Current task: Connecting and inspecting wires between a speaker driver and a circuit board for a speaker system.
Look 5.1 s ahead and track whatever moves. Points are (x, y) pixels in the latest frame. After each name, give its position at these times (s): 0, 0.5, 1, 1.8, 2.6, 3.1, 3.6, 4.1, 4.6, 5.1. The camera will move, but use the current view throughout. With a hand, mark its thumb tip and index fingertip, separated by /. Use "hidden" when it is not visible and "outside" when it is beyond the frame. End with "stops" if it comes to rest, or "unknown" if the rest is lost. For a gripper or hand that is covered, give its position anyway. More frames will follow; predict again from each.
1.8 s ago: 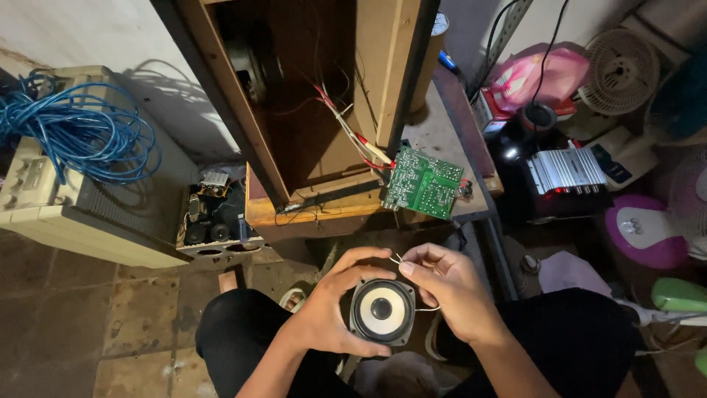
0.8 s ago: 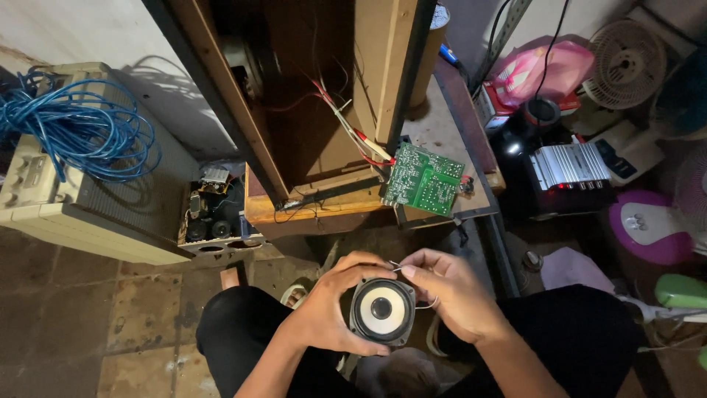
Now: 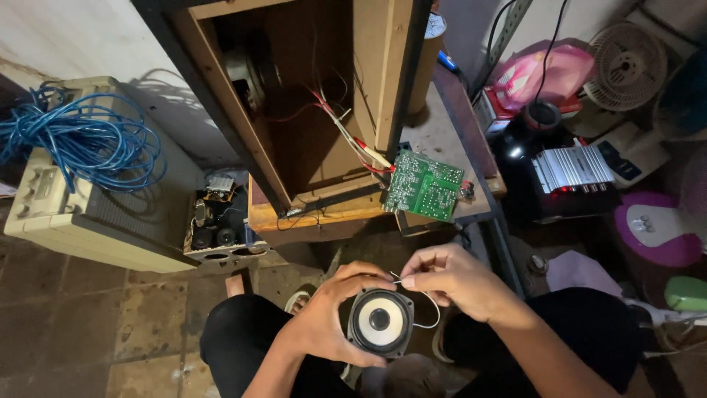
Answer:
small speaker driver with cream cone: (379, 321) (366, 313) (349, 301) (346, 296) stops
white speaker lead wire: (428, 296) (409, 292) (405, 274) (406, 268) (403, 254) stops
left hand: (383, 363)/(395, 289) (377, 354)/(378, 279) (363, 341)/(355, 269) (363, 335)/(351, 265) stops
right hand: (401, 285)/(402, 286) (395, 271)/(398, 274) (404, 250)/(406, 250) (403, 241)/(401, 244) (401, 226)/(399, 228) stops

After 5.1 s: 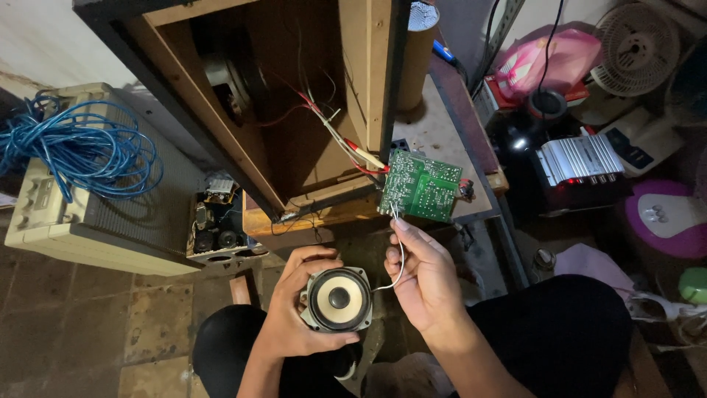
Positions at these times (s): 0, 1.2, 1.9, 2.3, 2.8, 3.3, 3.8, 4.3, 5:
small speaker driver with cream cone: (338, 297) (340, 299) (340, 299) (340, 299) (340, 300) (359, 324) stops
white speaker lead wire: (402, 255) (402, 256) (403, 256) (403, 256) (409, 258) (411, 297) stops
left hand: (357, 338)/(342, 265) (357, 337)/(342, 266) (357, 338)/(343, 266) (357, 337)/(343, 266) (358, 339)/(344, 267) (368, 366)/(371, 287) (367, 372)/(372, 287) stops
right hand: (398, 225)/(394, 224) (399, 226)/(395, 224) (399, 226)/(395, 224) (399, 226)/(394, 223) (409, 236)/(407, 235) (381, 270)/(383, 272) (379, 274)/(379, 271) (379, 277)/(376, 273) (378, 270)/(375, 270)

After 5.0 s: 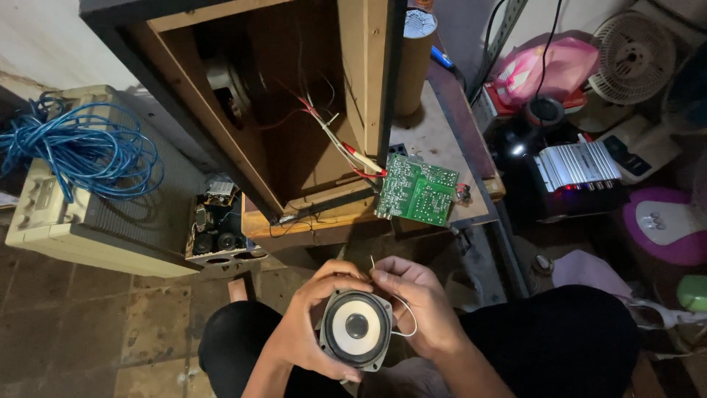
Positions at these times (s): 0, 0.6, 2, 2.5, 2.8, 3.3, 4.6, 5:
small speaker driver with cream cone: (356, 327) (352, 327) (353, 310) (362, 308) (363, 294) (358, 284) (366, 290) (365, 288)
white speaker lead wire: (404, 304) (405, 307) (393, 271) (393, 270) (401, 260) (401, 250) stops
left hand: (357, 375)/(371, 290) (355, 371)/(368, 288) (361, 355)/(368, 271) (368, 355)/(376, 270) (374, 337)/(374, 257) (368, 327)/(364, 249) (376, 337)/(380, 253) (374, 334)/(374, 252)
right hand: (376, 274)/(373, 273) (377, 284)/(372, 278) (386, 247)/(383, 251) (387, 251)/(382, 254) (396, 238)/(392, 241) (399, 228)/(387, 236) (395, 240)/(389, 243) (401, 234)/(391, 235)

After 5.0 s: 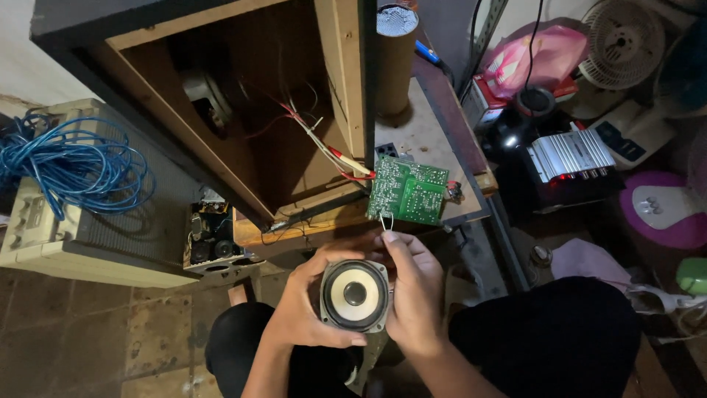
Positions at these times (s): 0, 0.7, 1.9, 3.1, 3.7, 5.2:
small speaker driver with cream cone: (355, 294) (348, 295) (332, 317) (370, 339) (370, 335) (364, 300)
white speaker lead wire: (392, 253) (391, 251) (353, 269) (363, 287) (361, 286) (397, 244)
left hand: (365, 340)/(363, 257) (359, 340)/(355, 258) (361, 341)/(325, 284) (320, 277)/(331, 269) (352, 272)/(353, 275) (384, 334)/(343, 273)
right hand: (390, 236)/(381, 238) (387, 232)/(378, 236) (356, 272)/(354, 272) (364, 291)/(363, 292) (366, 286)/(365, 291) (396, 240)/(388, 246)

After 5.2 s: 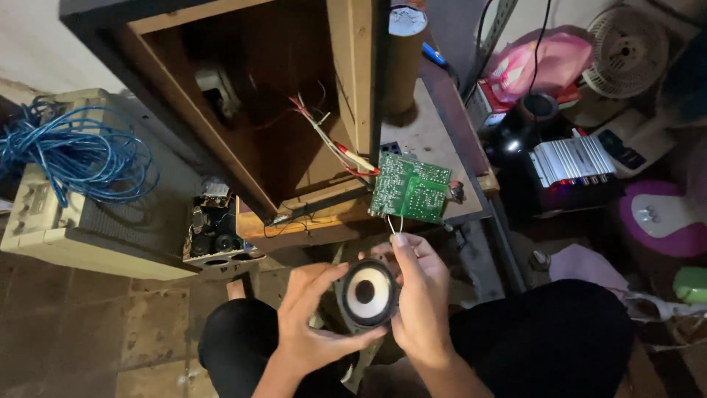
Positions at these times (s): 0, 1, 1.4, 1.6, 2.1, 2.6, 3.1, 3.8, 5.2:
small speaker driver with cream cone: (366, 294) (338, 310) (333, 313) (333, 315) (335, 312) stops
white speaker lead wire: (399, 241) (402, 268) (410, 266) (401, 269) (389, 254) stops
left hand: (384, 329)/(345, 267) (345, 346)/(327, 273) (337, 349)/(323, 276) (336, 351)/(324, 277) (338, 350)/(326, 277) stops
right hand: (398, 237)/(390, 243) (398, 241)/(392, 242) (410, 241)/(403, 238) (399, 240)/(393, 241) (388, 230)/(378, 233) stops

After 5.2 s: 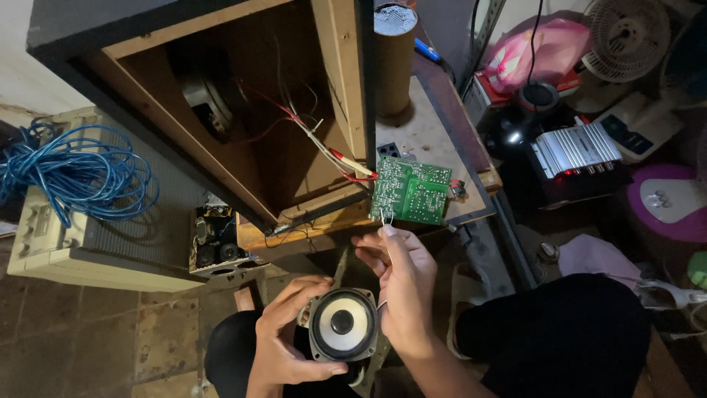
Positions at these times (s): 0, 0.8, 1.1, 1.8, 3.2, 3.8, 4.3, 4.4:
white speaker lead wire: (391, 253) (400, 271) (396, 270) (391, 258) stops
right hand: (386, 230)/(376, 235) (397, 237)/(391, 238) (393, 232)/(387, 237) (388, 236)/(379, 241) stops

